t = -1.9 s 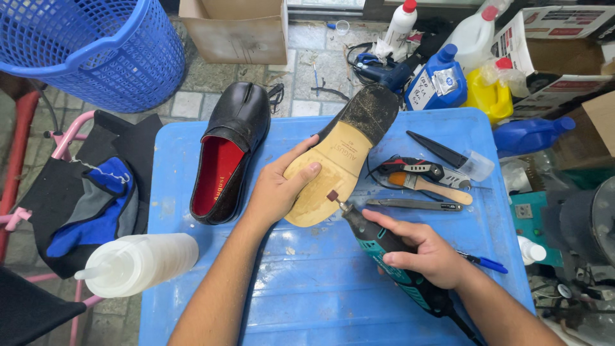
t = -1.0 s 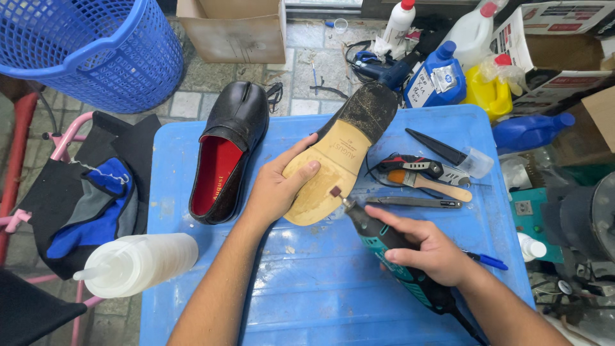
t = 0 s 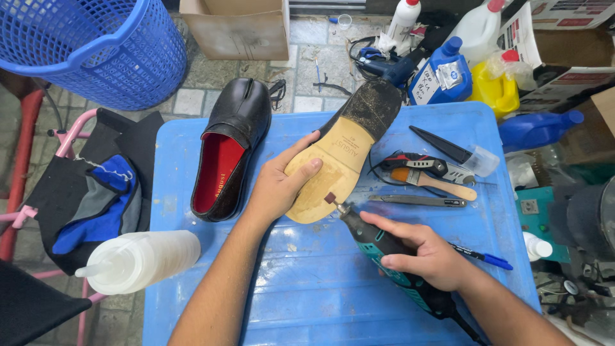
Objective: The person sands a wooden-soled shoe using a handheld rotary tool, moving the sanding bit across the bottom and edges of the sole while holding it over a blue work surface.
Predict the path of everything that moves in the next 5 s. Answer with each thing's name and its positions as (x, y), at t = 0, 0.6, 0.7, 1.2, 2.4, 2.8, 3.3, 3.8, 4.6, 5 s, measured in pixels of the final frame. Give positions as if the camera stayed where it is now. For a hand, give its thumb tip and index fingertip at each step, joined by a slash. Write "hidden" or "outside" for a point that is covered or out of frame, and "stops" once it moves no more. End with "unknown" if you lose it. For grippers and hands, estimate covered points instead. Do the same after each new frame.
black loafer with tan sole: (343, 151) (344, 151) (344, 151) (339, 150) (332, 145) (331, 147) (334, 145) (323, 142) stops
black and teal rotary tool: (397, 263) (400, 255) (392, 261) (406, 248) (448, 257) (488, 268) (479, 219) (390, 243) (385, 256) (381, 261)
blue pen: (481, 257) (481, 257) (481, 257) (481, 257) hidden (445, 250) (438, 193) (446, 187) stops
left hand: (318, 164)/(318, 137) (319, 164)/(317, 137) (318, 165)/(317, 137) (314, 161)/(315, 135) (307, 161)/(303, 133) (309, 161)/(305, 134) (311, 162)/(308, 131) (301, 161)/(300, 129) stops
right hand: (385, 263)/(364, 217) (389, 251)/(372, 205) (382, 261)/(362, 214) (409, 245)/(377, 220) (439, 280)/(414, 242) (471, 280)/(453, 235) (456, 230)/(449, 194) (386, 235)/(360, 213) (375, 232)/(347, 228) (366, 242)/(350, 241)

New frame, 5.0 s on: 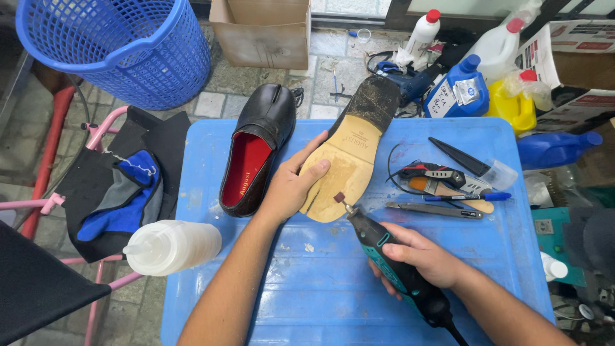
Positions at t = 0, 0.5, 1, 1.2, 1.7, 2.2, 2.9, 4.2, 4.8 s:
black and teal rotary tool: (399, 266) (397, 268) (399, 267) (400, 266) (397, 269) (400, 265) (400, 267) (416, 235) (403, 255)
right hand: (385, 247)/(367, 245) (382, 250)/(369, 250) (385, 251)/(371, 252) (389, 248)/(373, 248) (382, 253)/(370, 253) (385, 250)/(373, 252) (382, 254)/(368, 247) (391, 235)/(382, 202) (393, 245)/(376, 238)

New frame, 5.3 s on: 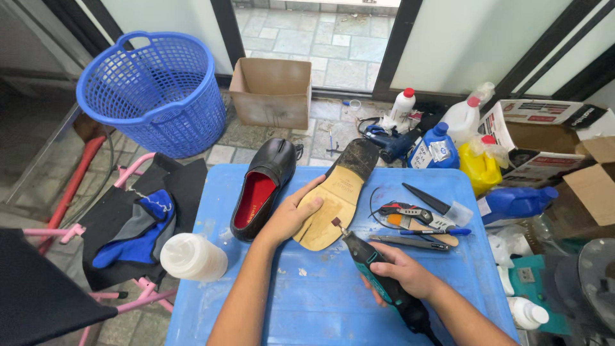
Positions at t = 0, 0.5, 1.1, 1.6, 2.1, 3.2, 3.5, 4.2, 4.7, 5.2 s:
black and teal rotary tool: (384, 281) (386, 283) (382, 291) (387, 289) (387, 290) (389, 291) (380, 298) (381, 296) (377, 299) (377, 300)
right hand: (372, 267)/(361, 262) (370, 268)/(355, 255) (362, 280)/(348, 258) (363, 282)/(350, 257) (364, 283)/(352, 257) (366, 284)/(354, 257) (356, 291)/(343, 265) (356, 291)/(343, 264) (353, 294)/(340, 266) (354, 295)/(339, 269)

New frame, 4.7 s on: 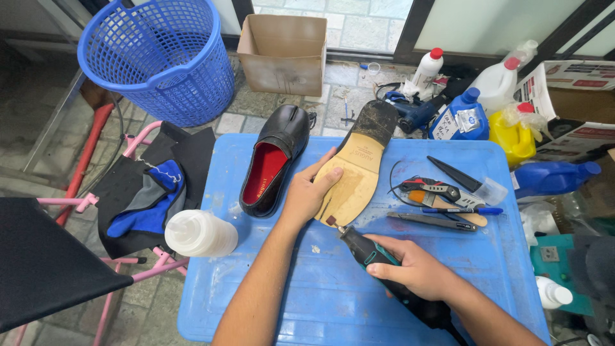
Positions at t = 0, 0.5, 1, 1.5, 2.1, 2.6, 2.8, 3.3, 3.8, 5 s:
black and teal rotary tool: (394, 277) (394, 278) (397, 276) (395, 278) (396, 280) (402, 278) (397, 281) (395, 279) (412, 273) (424, 261)
right hand: (370, 270)/(355, 242) (370, 272)/(354, 244) (372, 272)/(357, 243) (372, 273)/(356, 245) (373, 274)/(358, 245) (374, 273)/(360, 244) (373, 274)/(358, 245) (370, 274)/(355, 244) (386, 268)/(372, 238) (404, 249)/(392, 220)

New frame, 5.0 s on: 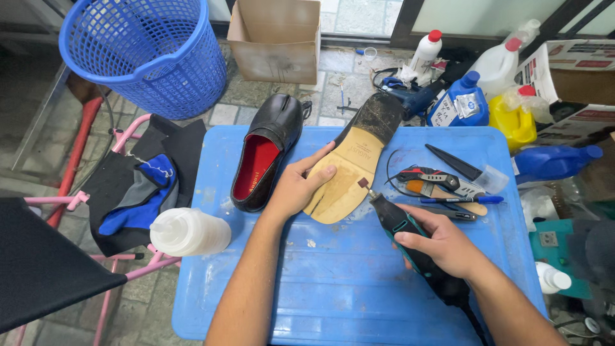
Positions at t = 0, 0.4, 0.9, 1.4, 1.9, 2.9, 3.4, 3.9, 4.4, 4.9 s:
black and teal rotary tool: (419, 250) (419, 250) (415, 253) (414, 254) (412, 257) (422, 251) (417, 254) (414, 255) (407, 261) (420, 256)
right hand: (399, 238)/(387, 209) (398, 239)/(386, 210) (394, 242)/(381, 213) (392, 244)/(380, 215) (387, 248)/(376, 220) (400, 243)/(386, 212) (392, 247)/(380, 218) (389, 247)/(378, 218) (381, 255)/(370, 226) (399, 253)/(385, 220)

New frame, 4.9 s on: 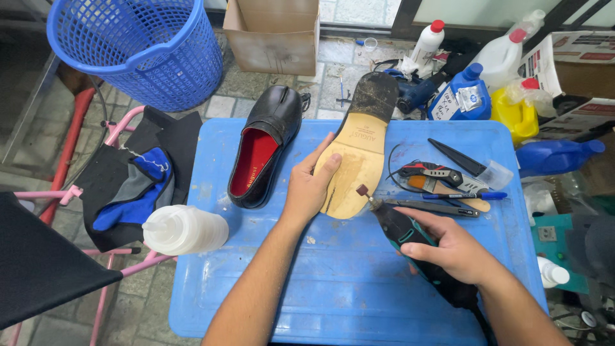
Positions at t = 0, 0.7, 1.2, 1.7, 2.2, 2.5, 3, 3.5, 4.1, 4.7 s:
black loafer with tan sole: (359, 145) (360, 150) (356, 139) (349, 136) (327, 137) (336, 134) (342, 123) (346, 126) stops
black and teal rotary tool: (423, 253) (408, 264) (440, 250) (446, 258) (454, 261) (448, 262) (438, 258) (426, 258) stops
left hand: (338, 158)/(333, 136) (341, 160)/(334, 139) (345, 165)/(321, 138) (356, 178)/(353, 157) (348, 179)/(347, 155) (343, 151)/(349, 143) (347, 142)/(333, 136) (352, 145)/(333, 133) stops
right hand: (402, 250)/(388, 215) (382, 263)/(367, 230) (437, 251)/(409, 209) (442, 253)/(414, 216) (455, 254)/(415, 224) (444, 253)/(409, 224) (432, 245)/(402, 216) (416, 241)/(393, 215) (410, 241)/(393, 215) (408, 241)/(391, 216)

